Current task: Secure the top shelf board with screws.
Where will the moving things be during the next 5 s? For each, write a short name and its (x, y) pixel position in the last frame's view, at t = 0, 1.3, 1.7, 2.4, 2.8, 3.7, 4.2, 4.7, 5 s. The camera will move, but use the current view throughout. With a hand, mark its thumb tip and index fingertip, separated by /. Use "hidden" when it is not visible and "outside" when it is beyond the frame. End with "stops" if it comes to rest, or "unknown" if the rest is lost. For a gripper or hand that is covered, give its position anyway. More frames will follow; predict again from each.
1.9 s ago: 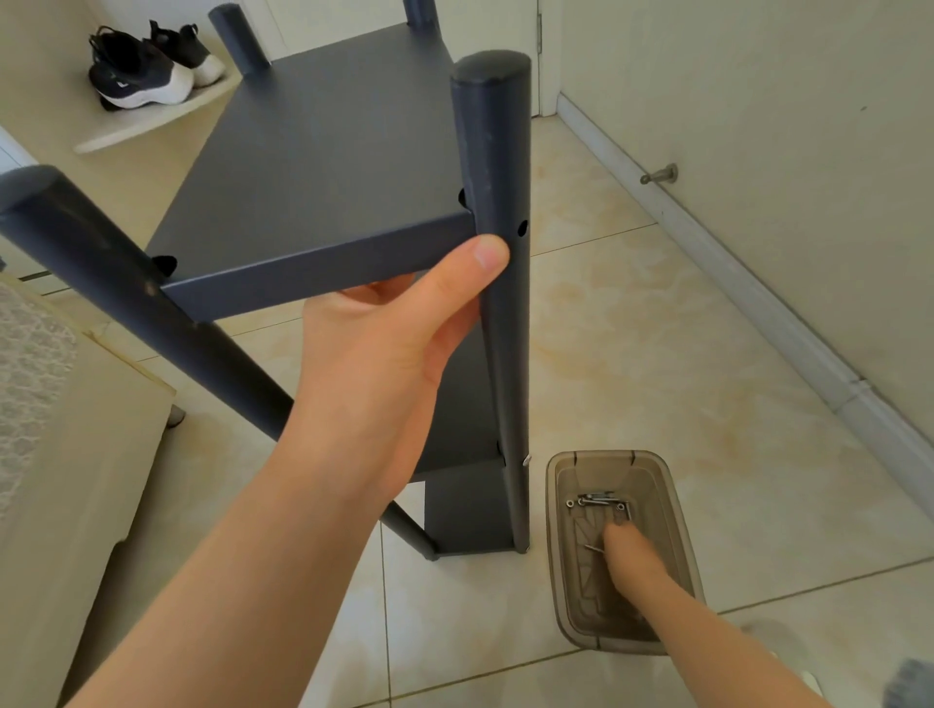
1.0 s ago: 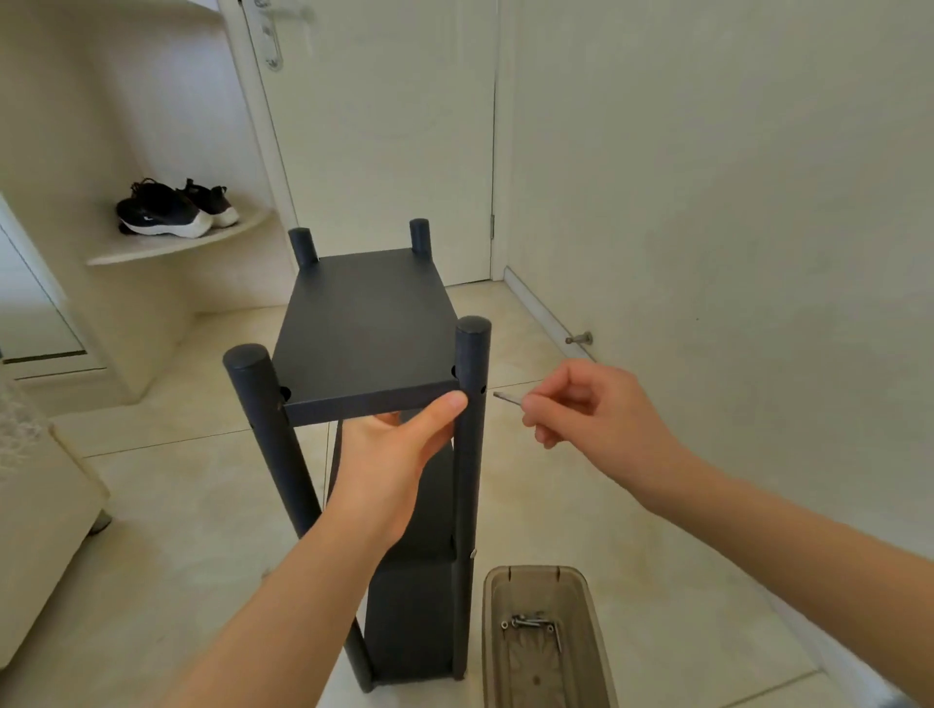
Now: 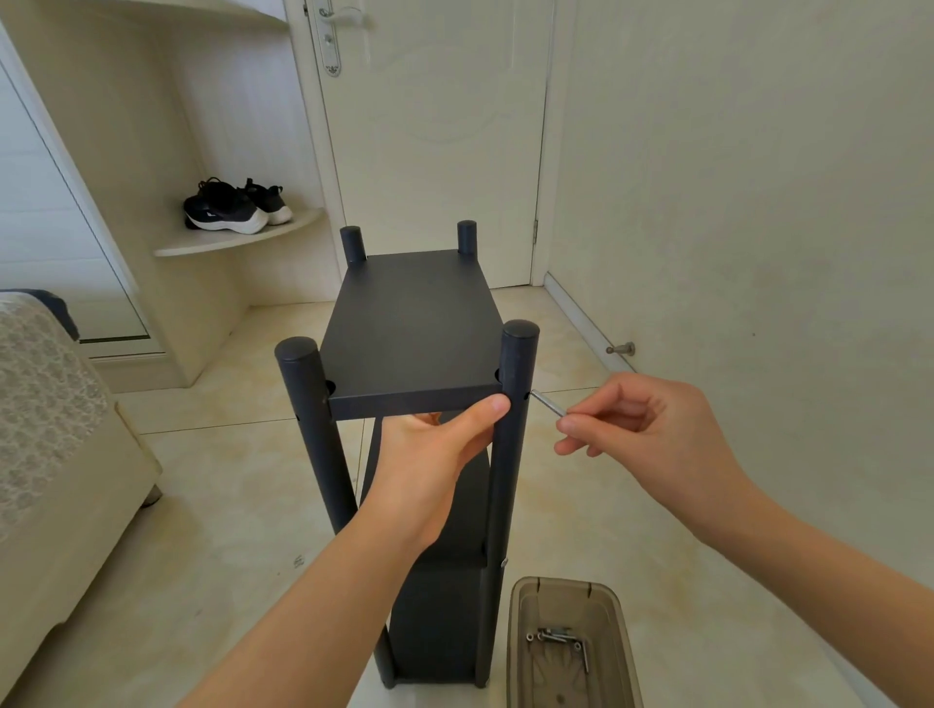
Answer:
long silver screw: (549, 404) (539, 409) (543, 409) (534, 399) stops
right hand: (560, 424)/(570, 426) (555, 427)/(565, 429) (556, 428)/(564, 428) (539, 405)/(547, 408) (529, 402)/(539, 405) (527, 399)/(538, 404) (518, 396)/(532, 397) (534, 398)/(537, 395) (531, 398)/(527, 399)

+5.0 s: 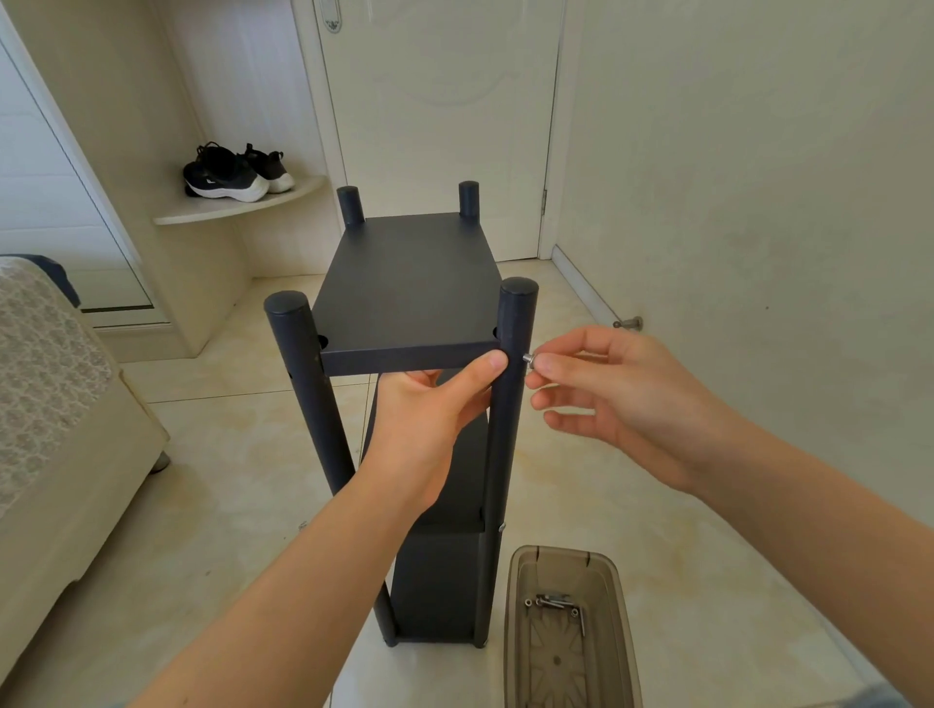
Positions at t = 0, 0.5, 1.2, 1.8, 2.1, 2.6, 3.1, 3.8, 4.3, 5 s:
dark three-tier shelf rack: (430, 445) (431, 445) (431, 442) (423, 447) (421, 448) (421, 446) (420, 447) (400, 455) (391, 463) (383, 466)
long silver screw: (528, 359) (528, 358) (528, 354) (520, 361) (517, 363) (515, 364) (514, 362) (463, 381) (445, 379) (427, 379)
left hand: (493, 363)/(488, 347) (492, 363)/(484, 342) (495, 357)/(486, 343) (485, 367)/(481, 352) (479, 371)/(479, 359) (481, 371)/(483, 351) (482, 368)/(481, 350) (445, 357)/(420, 345) (449, 381)/(429, 331) (426, 375)/(425, 336)
right hand: (532, 361)/(528, 363) (536, 361)/(530, 359) (537, 357)/(535, 349) (528, 366)/(529, 361) (524, 363)/(523, 359) (518, 362)/(525, 362) (513, 356)/(522, 357) (459, 374)/(445, 324) (462, 332)/(435, 314) (405, 325)/(389, 312)

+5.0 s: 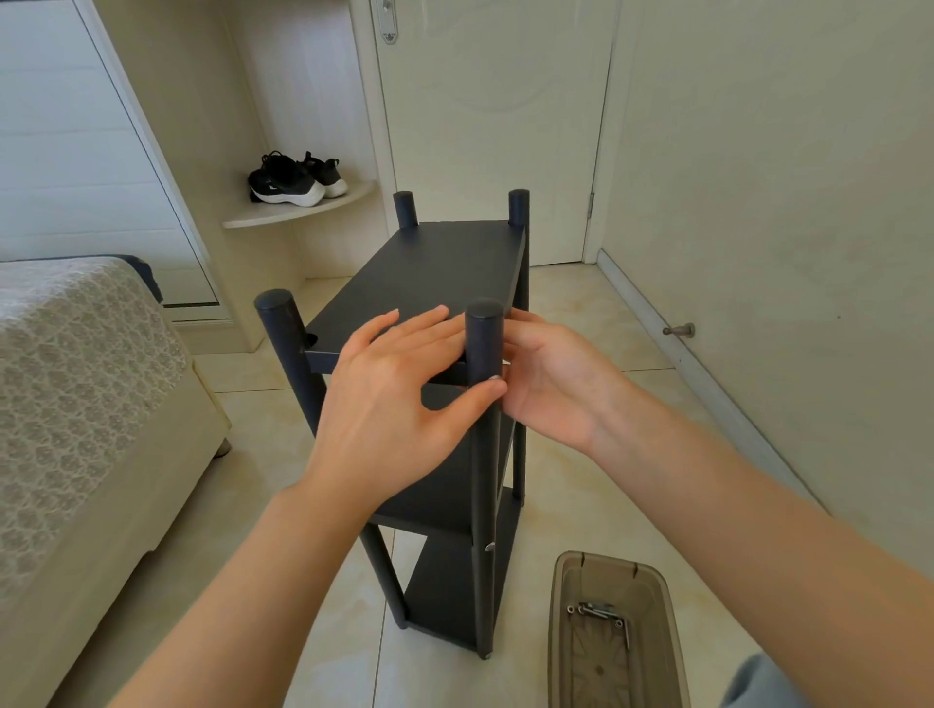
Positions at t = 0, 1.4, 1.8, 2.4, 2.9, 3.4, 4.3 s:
dark three-tier shelf rack: (450, 460) (486, 439) (499, 425) (502, 422) (496, 416) (456, 434) (329, 435)
small silver nut: hidden (573, 607) (573, 607) hidden hidden (526, 490) hidden
left hand: (496, 374)/(492, 337) (485, 359)/(453, 361) (504, 356)/(473, 346) (489, 374)/(445, 334) (501, 362)/(482, 354) (513, 365)/(492, 333) (292, 308)/(290, 290)
right hand: (473, 326)/(456, 313) (602, 620)/(596, 631) (581, 618)/(574, 610) (572, 613)/(569, 616) (574, 548)/(572, 550) (533, 490)/(525, 489) (370, 398)/(352, 410)

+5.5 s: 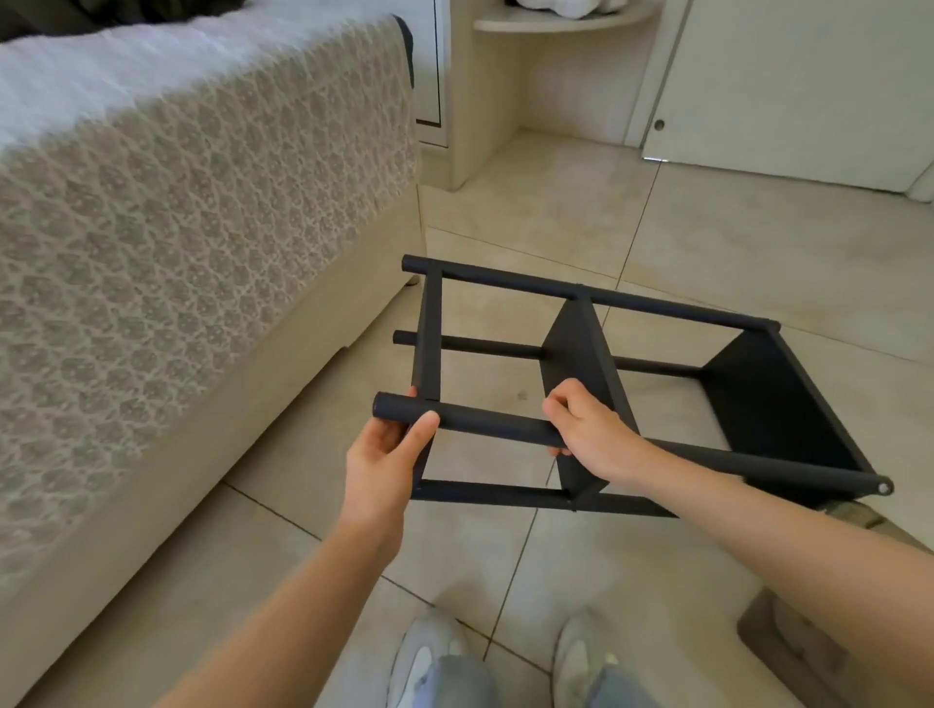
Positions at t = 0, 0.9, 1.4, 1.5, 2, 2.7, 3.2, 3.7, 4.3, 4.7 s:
dark three-tier shelf rack: (587, 387) (579, 454) (569, 443) (564, 438) (559, 438) (558, 433) (563, 434) (561, 429) stops
small silver nut: hidden hidden hidden hidden (461, 373) (452, 360) (450, 360) (452, 471) hidden hidden
left hand: (432, 412)/(420, 391) (421, 541)/(413, 524) (422, 549)/(412, 527) (420, 544)/(409, 523) (430, 556)/(423, 424) (427, 566)/(440, 434) (435, 564)/(443, 437) (435, 564)/(442, 438) (440, 561)/(447, 443) (440, 556)/(446, 466)
right hand: (543, 399)/(542, 410) (534, 500)/(536, 514) (516, 469)/(516, 480) (501, 458)/(500, 466) (459, 376)/(461, 371) (452, 359)/(451, 359) (450, 364)/(451, 359) (452, 470)/(445, 468) (437, 532)/(429, 537) (436, 534)/(427, 538)

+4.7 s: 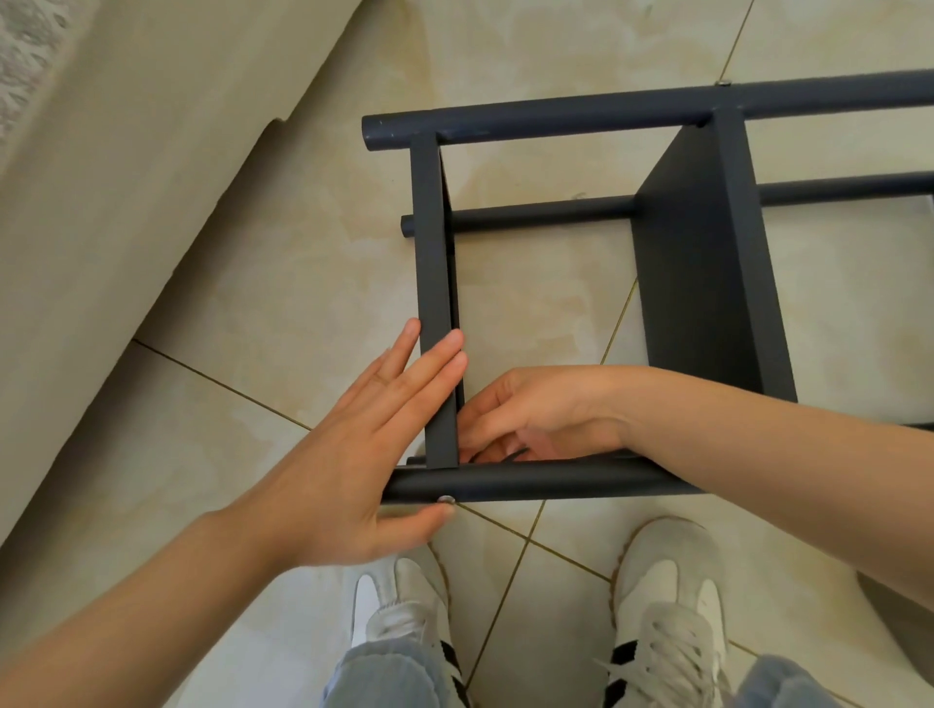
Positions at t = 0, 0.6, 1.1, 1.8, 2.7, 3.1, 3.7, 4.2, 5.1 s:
left hand: (459, 495)/(462, 347) (457, 496)/(474, 366) stops
right hand: (451, 448)/(437, 454) (451, 453)/(451, 467) (444, 454)/(438, 474) (452, 450)/(447, 470) (443, 455)/(436, 472) stops

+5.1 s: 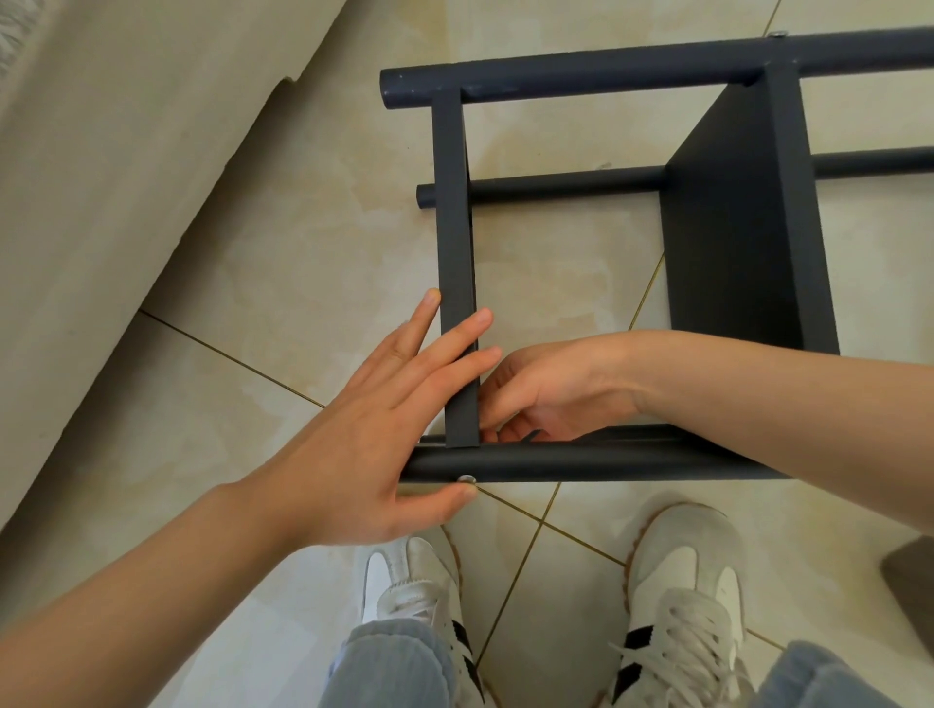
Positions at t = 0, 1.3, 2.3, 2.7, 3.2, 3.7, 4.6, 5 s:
dark three-tier shelf rack: (744, 242) (786, 283) outside hidden hidden hidden hidden hidden
long silver screw: (466, 479) (464, 478) (491, 273) hidden hidden hidden hidden hidden
left hand: (478, 474)/(497, 343) (465, 438)/(447, 329) (474, 143)/(487, 218) unknown
right hand: (467, 433)/(455, 447) (578, 463)/(555, 444) (822, 337)/(755, 331) unknown

